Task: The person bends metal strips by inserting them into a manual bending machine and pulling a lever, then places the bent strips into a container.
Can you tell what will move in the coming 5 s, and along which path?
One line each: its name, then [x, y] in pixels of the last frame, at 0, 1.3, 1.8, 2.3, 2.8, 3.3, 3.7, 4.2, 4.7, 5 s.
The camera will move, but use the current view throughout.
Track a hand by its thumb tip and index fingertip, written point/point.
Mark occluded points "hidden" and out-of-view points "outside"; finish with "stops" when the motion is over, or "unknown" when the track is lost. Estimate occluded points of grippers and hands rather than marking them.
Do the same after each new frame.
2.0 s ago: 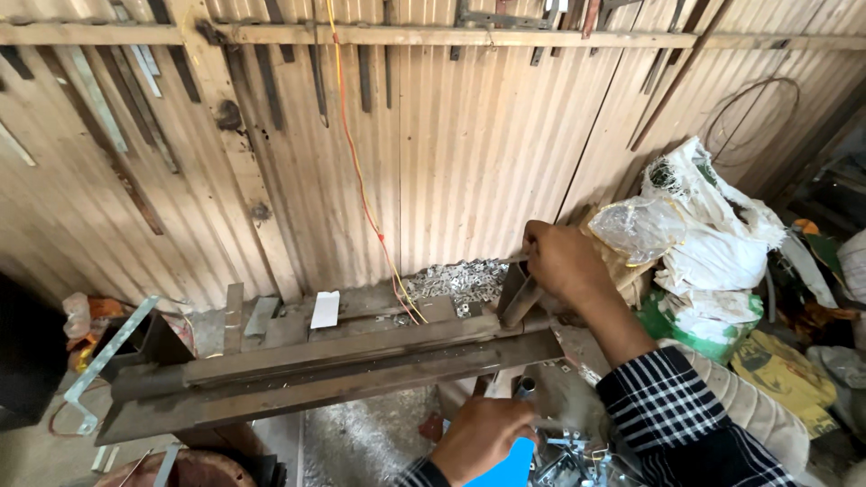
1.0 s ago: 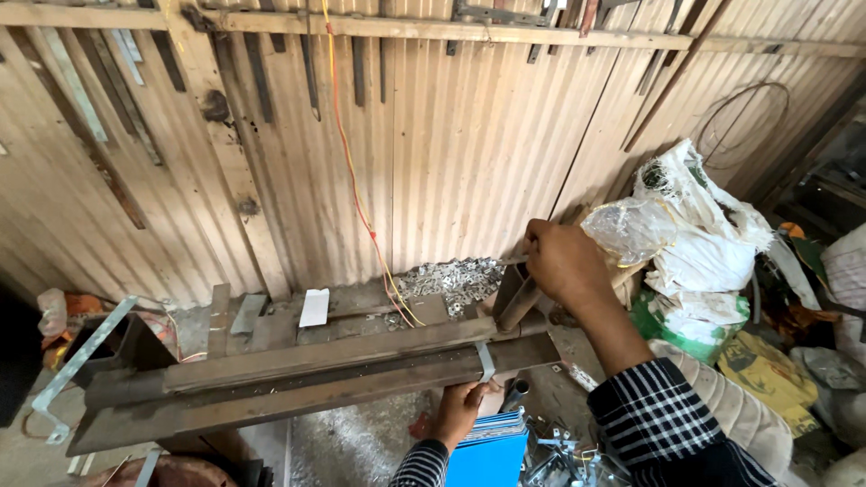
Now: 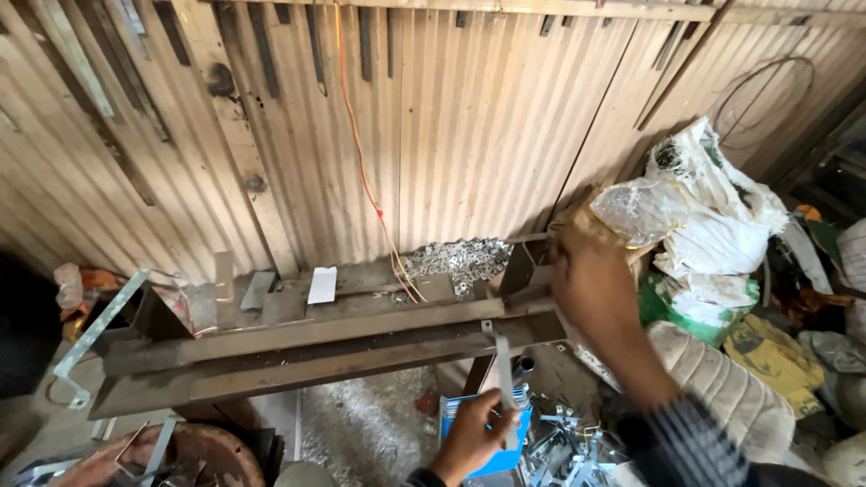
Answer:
steel bending machine lever: [536, 296] hidden hidden hidden [532, 268] [531, 273] [540, 302] [543, 368] [531, 274] [532, 275]
galvanized metal strip: hidden hidden hidden [363, 403] [492, 351] [489, 344] [489, 346] [492, 357] [501, 351] [507, 346]
left hand: [521, 415]/[515, 415] outside outside [361, 445]/[360, 434] [488, 380]/[489, 360] [486, 368]/[491, 358] [485, 369]/[489, 357] [497, 416]/[506, 401] [528, 392]/[544, 380] [499, 384]/[502, 381]

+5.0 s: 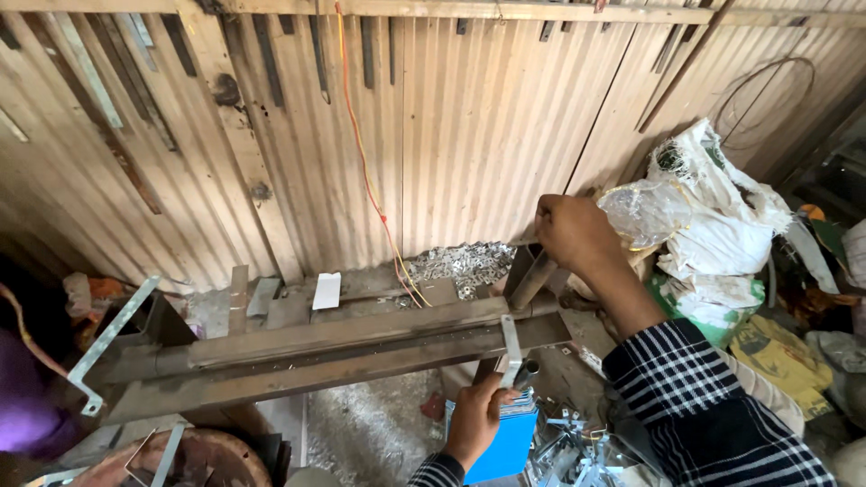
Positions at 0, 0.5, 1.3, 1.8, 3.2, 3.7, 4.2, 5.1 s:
steel bending machine lever: [534, 280] [535, 283] [550, 348] [556, 352] [538, 270] hidden hidden [533, 278]
galvanized metal strip: [511, 352] [500, 356] [500, 362] [503, 385] hidden hidden hidden hidden
galvanized metal strip: hidden hidden hidden hidden hidden hidden [203, 465] [502, 361]
left hand: [504, 389]/[507, 386] [492, 388]/[495, 363] [500, 385]/[499, 373] [505, 400]/[503, 397] outside outside outside [493, 394]/[500, 399]
right hand: [540, 220]/[542, 219] [544, 222]/[542, 219] [592, 378]/[583, 368] [591, 376]/[585, 371] [489, 195]/[492, 193] unknown

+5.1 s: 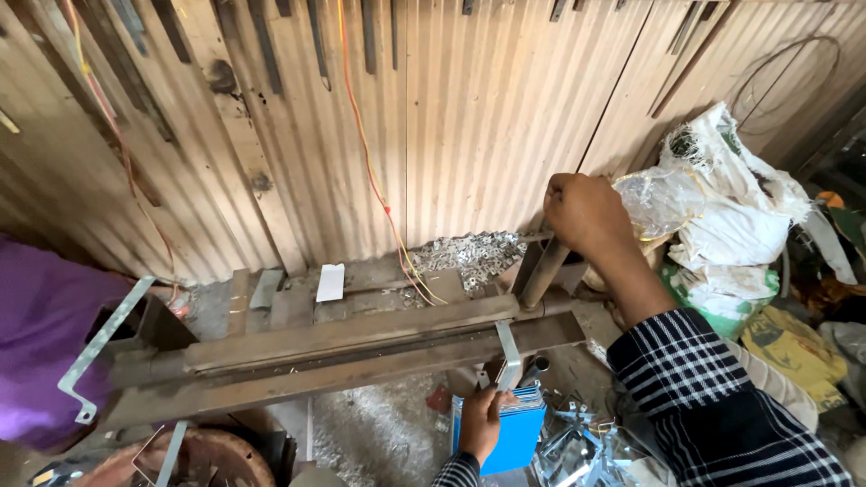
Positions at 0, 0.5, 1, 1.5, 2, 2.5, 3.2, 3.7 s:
steel bending machine lever: [544, 275] [547, 282] [561, 374] [553, 301] [550, 277] [547, 279] [563, 350] [570, 382]
galvanized metal strip: [510, 357] [505, 349] [511, 367] [510, 341] [529, 360] [507, 351] [503, 354] [511, 369]
left hand: [501, 391]/[508, 396] [496, 376]/[503, 370] [514, 427]/[522, 412] [529, 406]/[542, 405] [523, 394]/[526, 392] [499, 379]/[504, 359] [504, 378]/[503, 372] [514, 397]/[509, 389]
right hand: [553, 196]/[550, 196] [563, 215]/[562, 213] [609, 439]/[592, 422] [578, 259]/[577, 251] [549, 214]/[552, 215] [553, 214]/[555, 214] [607, 383]/[595, 371] [607, 422]/[596, 406]

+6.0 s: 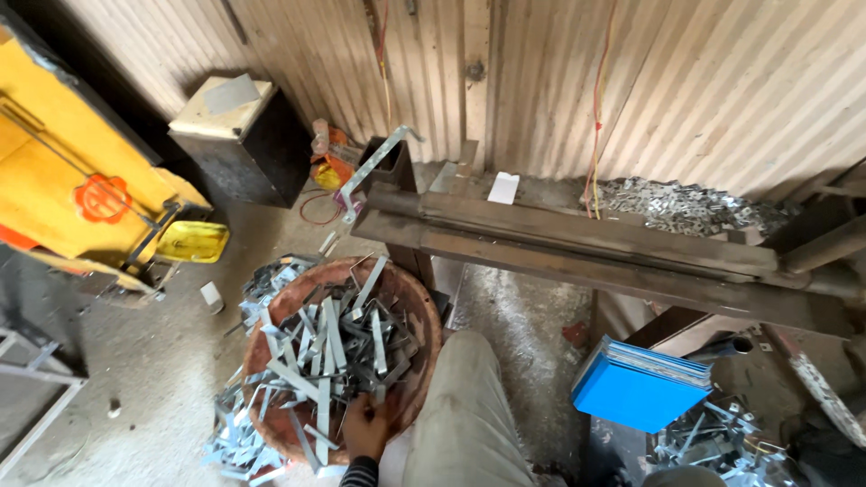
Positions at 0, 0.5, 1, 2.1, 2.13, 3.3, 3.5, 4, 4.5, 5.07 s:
steel bending machine lever: hidden hidden [848, 242] [839, 250] [840, 251] [842, 245] [838, 247] [830, 243] [836, 243] [809, 366]
galvanized metal strip: hidden hidden [344, 303] [703, 317] [702, 318] [731, 353] [737, 361] [705, 318] [697, 312] [701, 334]
left hand: [384, 400]/[375, 396] [347, 333]/[330, 332] [372, 332]/[366, 325] [678, 337]/[690, 333] [677, 337]/[689, 334] [777, 410]/[779, 409] [746, 411]/[716, 393] [695, 353]/[706, 356] [685, 336]/[696, 340] [692, 358]/[689, 343]

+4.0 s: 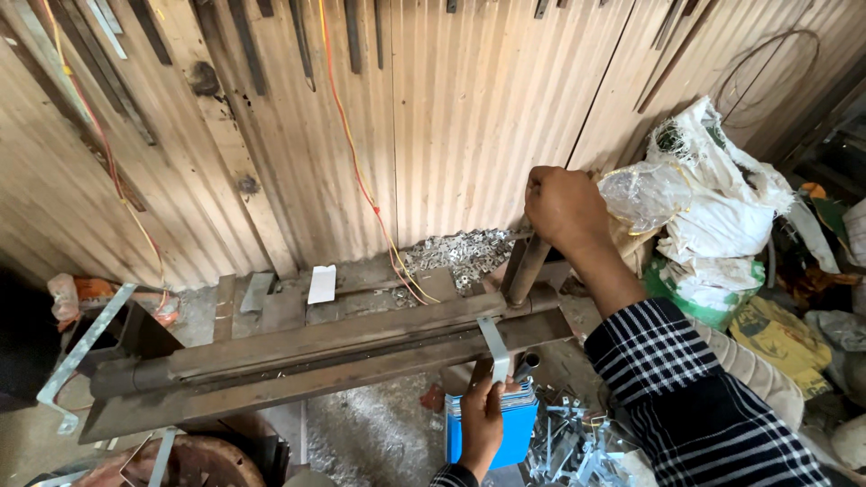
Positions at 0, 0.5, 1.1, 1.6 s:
steel bending machine lever: [528, 271] [528, 272] [551, 373] [533, 295]
galvanized metal strip: [495, 349] [492, 344] [498, 364] [525, 410]
left hand: [499, 384]/[508, 382] [491, 369]/[501, 368] [498, 389]/[493, 377] [537, 447]/[530, 454]
right hand: [535, 189]/[531, 190] [537, 191]/[532, 191] [592, 437]/[579, 426] [549, 235]/[552, 239]

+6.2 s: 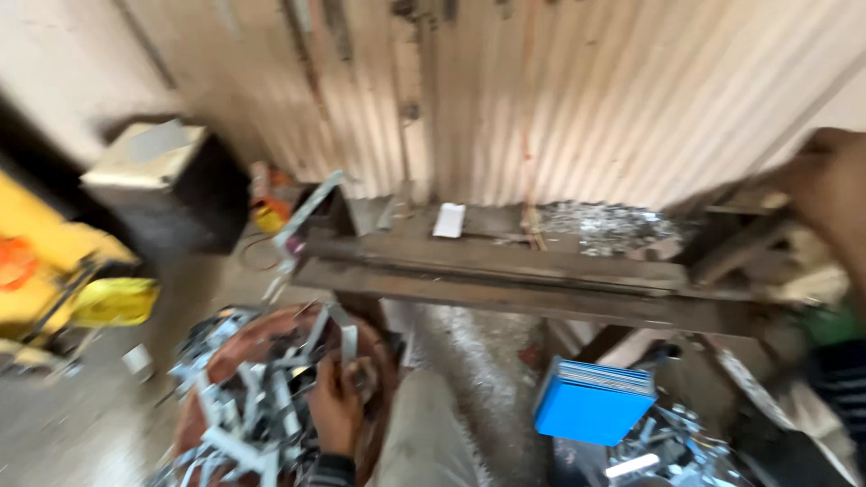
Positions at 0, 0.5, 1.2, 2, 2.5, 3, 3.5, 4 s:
steel bending machine lever: hidden [743, 252] [746, 259] [735, 359] [745, 261] [739, 256] [748, 255] [728, 359]
galvanized metal strip: [348, 341] [665, 341] [649, 323] [651, 332] [759, 410] [650, 326] [643, 320] [645, 341]
left hand: [354, 369]/[349, 362] [644, 368]/[648, 363] [641, 345]/[646, 343] [655, 402]/[670, 392] [700, 385]/[723, 380] [642, 359]/[652, 359] [634, 345]/[642, 345] [641, 366]/[638, 365]

